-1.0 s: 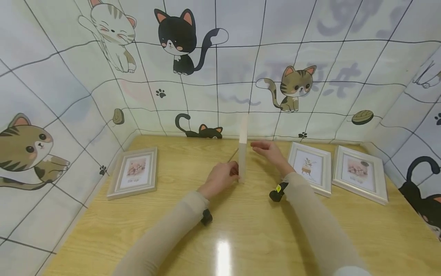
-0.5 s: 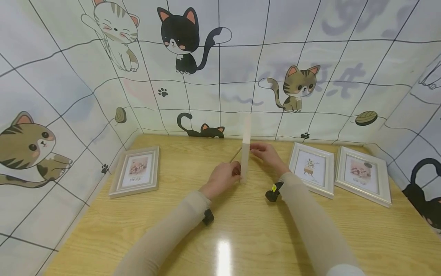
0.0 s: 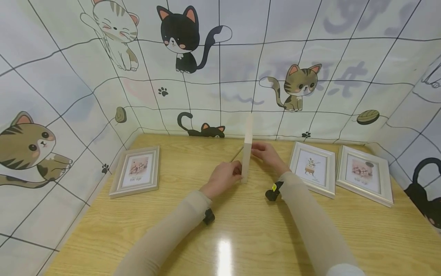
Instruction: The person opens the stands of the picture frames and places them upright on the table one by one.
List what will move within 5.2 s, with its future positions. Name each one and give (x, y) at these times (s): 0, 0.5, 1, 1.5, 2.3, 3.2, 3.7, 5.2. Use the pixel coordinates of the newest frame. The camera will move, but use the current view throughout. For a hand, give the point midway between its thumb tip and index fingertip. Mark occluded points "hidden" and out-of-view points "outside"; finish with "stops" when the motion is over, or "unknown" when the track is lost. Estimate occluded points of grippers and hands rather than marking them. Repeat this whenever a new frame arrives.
light wooden picture frame with plant print: (247, 148) (247, 148) (249, 146) (247, 136) (243, 129) (239, 136) stops
left hand: (245, 175) (245, 175) (242, 170) (230, 155) (225, 144) (225, 150) stops
right hand: (252, 148) (253, 148) (257, 148) (259, 143) (260, 143) (258, 148) (257, 149) (262, 145)

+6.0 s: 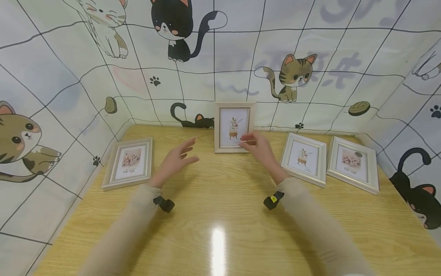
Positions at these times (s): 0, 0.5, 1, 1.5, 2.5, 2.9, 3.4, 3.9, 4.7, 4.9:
cream picture frame with pink flower print: (130, 163) (130, 163) (130, 163) (130, 163) (133, 163) (137, 163) (143, 162) (144, 161) (156, 157) (159, 156)
left hand: (199, 148) (173, 154) (144, 158) (119, 166) (114, 180) (120, 181) (125, 180) (126, 181) (138, 174) (141, 173)
right hand: (243, 141) (220, 150) (206, 154) (196, 159) (170, 164) (166, 169) (167, 171) (169, 170) (181, 167) (184, 165)

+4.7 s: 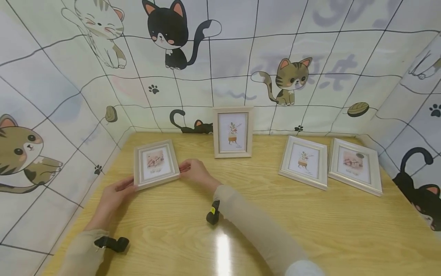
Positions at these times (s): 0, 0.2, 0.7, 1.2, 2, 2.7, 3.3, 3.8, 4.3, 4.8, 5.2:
cream picture frame with pink flower print: (156, 163) (159, 162) (163, 154) (167, 150) (169, 147) (171, 144) (171, 144) (173, 145) (176, 146) (177, 149) (180, 148)
left hand: (138, 180) (141, 180) (147, 174) (152, 172) (154, 170) (158, 170) (159, 170) (162, 169) (163, 170) (171, 175) (176, 175)
right hand: (181, 173) (183, 171) (189, 166) (194, 162) (196, 161) (199, 160) (202, 160) (205, 160) (207, 161) (208, 160) (206, 157)

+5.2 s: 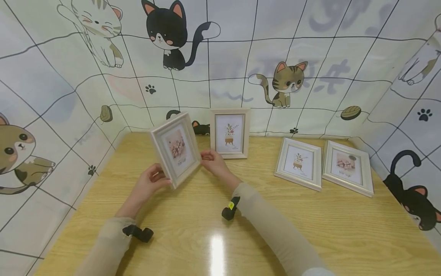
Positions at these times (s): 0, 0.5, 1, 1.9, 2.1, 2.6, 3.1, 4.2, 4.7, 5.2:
left hand: (173, 176) (175, 170) (177, 169) (184, 174) (187, 172) (188, 173) (185, 173) (179, 156) (179, 156) (174, 154)
right hand: (203, 158) (202, 154) (193, 147) (177, 148) (177, 149) (180, 149) (183, 148) stops

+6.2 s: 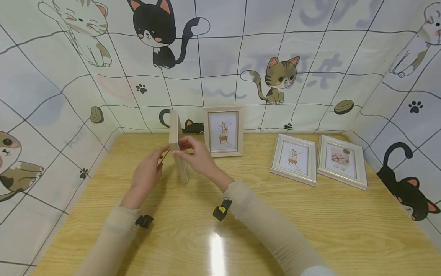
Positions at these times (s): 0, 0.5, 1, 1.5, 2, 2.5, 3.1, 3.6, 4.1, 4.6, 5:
cream picture frame with pink flower print: (177, 146) (177, 146) (177, 146) (177, 146) (177, 145) (175, 146) (169, 151) (168, 153) (169, 156) (164, 155) (164, 152)
left hand: (167, 155) (173, 167) (179, 173) (183, 176) (183, 175) (182, 173) (175, 177) (170, 179) (162, 179) (152, 179) (151, 172)
right hand: (177, 148) (177, 148) (177, 148) (177, 147) (177, 147) (178, 148) (193, 148) (192, 151) (189, 155) (189, 159) (192, 159)

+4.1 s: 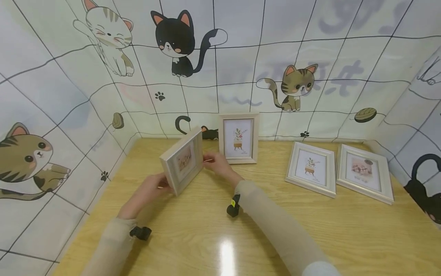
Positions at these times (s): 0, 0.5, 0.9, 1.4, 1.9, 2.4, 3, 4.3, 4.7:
cream picture frame with pink flower print: (184, 161) (180, 160) (180, 157) (183, 139) (186, 136) stops
left hand: (177, 184) (168, 183) (167, 176) (168, 152) (172, 148) (173, 148) (172, 149) (185, 135) (209, 139)
right hand: (203, 161) (204, 164) (206, 164) (206, 154) (207, 155) (207, 156) (206, 158) (220, 153) (235, 147)

